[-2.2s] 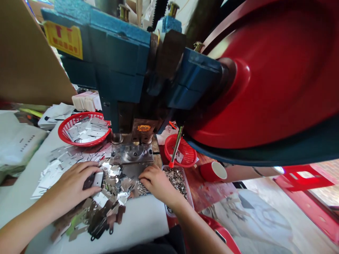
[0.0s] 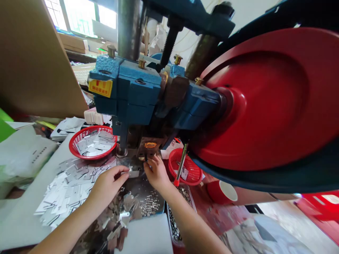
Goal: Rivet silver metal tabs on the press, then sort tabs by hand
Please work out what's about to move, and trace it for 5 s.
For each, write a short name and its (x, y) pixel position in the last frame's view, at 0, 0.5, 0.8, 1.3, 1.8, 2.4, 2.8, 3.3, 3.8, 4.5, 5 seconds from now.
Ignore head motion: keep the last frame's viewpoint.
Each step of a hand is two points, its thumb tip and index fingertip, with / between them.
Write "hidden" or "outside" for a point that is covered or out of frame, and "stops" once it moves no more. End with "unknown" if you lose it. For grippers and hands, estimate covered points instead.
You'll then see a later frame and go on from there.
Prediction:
silver metal tab: (132, 174) (138, 159) (139, 162) (138, 163) (138, 163) (138, 163) (138, 163) (138, 163) (136, 162) hidden hidden
left hand: (128, 172)/(129, 170) (137, 160)/(141, 156) (131, 163)/(133, 155) (129, 199)/(131, 193) (131, 189)/(133, 187) (123, 185)/(124, 182) (121, 187)/(121, 183) (124, 179)/(123, 175) (131, 162)/(131, 160) (134, 160)/(135, 158) (134, 160)/(136, 157)
right hand: (145, 163)/(141, 163) (144, 160)/(143, 156) (149, 161)/(148, 156) (158, 187)/(154, 185) (153, 178)/(150, 176) (151, 174)/(149, 175) (155, 172)/(151, 171) (151, 168)/(149, 168) (141, 168)/(138, 163) (140, 169)/(138, 162) (141, 171)/(139, 164)

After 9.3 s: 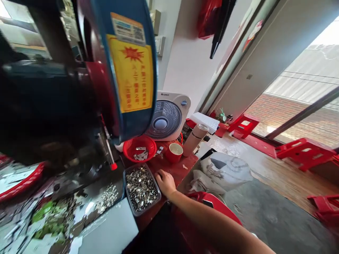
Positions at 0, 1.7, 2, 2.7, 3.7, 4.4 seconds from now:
red plastic stool: hidden hidden (144, 240) outside outside outside
right hand: (156, 173)/(154, 176) (160, 176)/(157, 178) (160, 185)/(158, 185) outside outside outside

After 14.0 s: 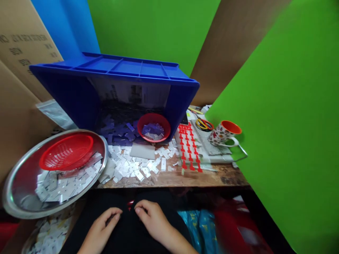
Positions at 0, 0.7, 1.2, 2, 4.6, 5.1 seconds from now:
small white foam pad: (142, 151) (142, 151) (142, 151) (142, 151) (153, 157) (194, 142)
small flat silver tab: hidden hidden (136, 167) (110, 182) hidden hidden
left hand: (120, 213)/(122, 212) (116, 173)/(118, 178) (125, 184)/(131, 184) (108, 173)/(115, 168) unknown
right hand: (137, 208)/(132, 210) (128, 171)/(128, 167) (140, 166)/(138, 165) (122, 157)/(122, 153) (158, 171)/(161, 154) (175, 161)/(171, 158)

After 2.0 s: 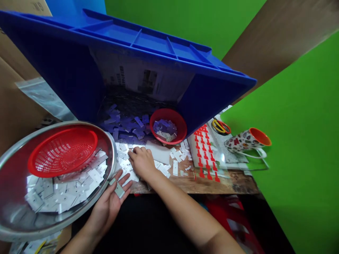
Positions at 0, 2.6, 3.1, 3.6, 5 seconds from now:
small white foam pad: (159, 153) (168, 162) (215, 149) stops
right hand: (131, 158)/(130, 153) (175, 180)/(178, 160) (196, 171)/(190, 165) (169, 181)/(167, 176) (182, 154)/(179, 152)

